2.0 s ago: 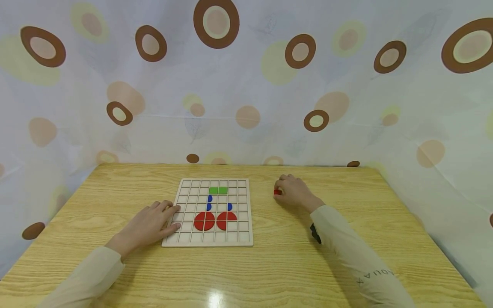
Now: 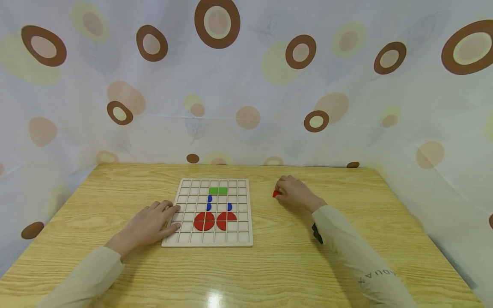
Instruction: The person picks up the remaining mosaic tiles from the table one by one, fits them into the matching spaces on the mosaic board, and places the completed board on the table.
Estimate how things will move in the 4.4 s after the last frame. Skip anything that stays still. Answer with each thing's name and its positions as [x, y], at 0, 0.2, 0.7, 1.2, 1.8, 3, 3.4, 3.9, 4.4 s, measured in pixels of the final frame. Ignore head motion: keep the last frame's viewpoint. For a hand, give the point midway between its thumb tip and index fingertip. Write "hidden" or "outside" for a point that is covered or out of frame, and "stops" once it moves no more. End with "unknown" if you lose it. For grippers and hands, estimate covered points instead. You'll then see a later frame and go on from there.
red quarter-circle tile: [276, 193] [276, 193] [276, 193] [268, 197] [254, 209] [232, 223] stops
right hand: [281, 194] [281, 194] [280, 192] [273, 197] [259, 209] [236, 222] stops

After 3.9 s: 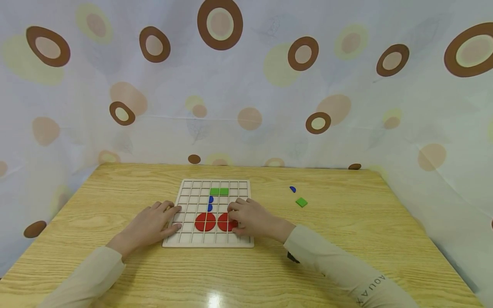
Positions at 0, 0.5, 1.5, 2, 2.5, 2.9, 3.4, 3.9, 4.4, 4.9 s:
right hand: [238, 224] [237, 224] [254, 211] [272, 201] [287, 193] [295, 190] stops

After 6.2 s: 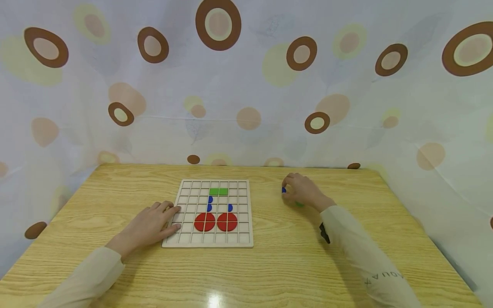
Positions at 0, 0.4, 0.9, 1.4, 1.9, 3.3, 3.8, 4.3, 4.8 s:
blue semicircle tile: [283, 190] [274, 193] [260, 196] [248, 198] [238, 197] [231, 198] stops
right hand: [286, 190] [277, 194] [264, 196] [252, 197] [243, 197] [236, 198] stops

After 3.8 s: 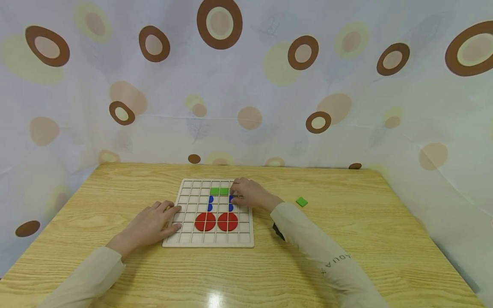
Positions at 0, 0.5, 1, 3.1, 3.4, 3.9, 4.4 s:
right hand: [237, 198] [238, 198] [239, 196] [300, 200] stops

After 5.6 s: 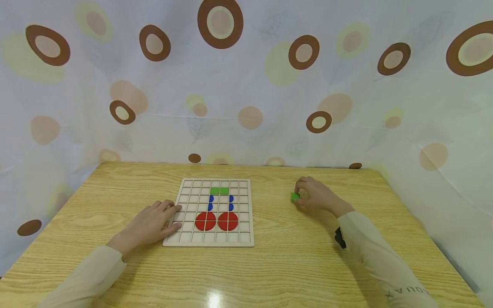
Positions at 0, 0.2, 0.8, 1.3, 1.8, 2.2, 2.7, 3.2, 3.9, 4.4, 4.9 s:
green square tile: [295, 197] [292, 196] [279, 197] [266, 197] [252, 195] [243, 192] [237, 191] stops
right hand: [299, 197] [296, 196] [283, 197] [270, 197] [257, 195] [248, 192] [243, 190] stops

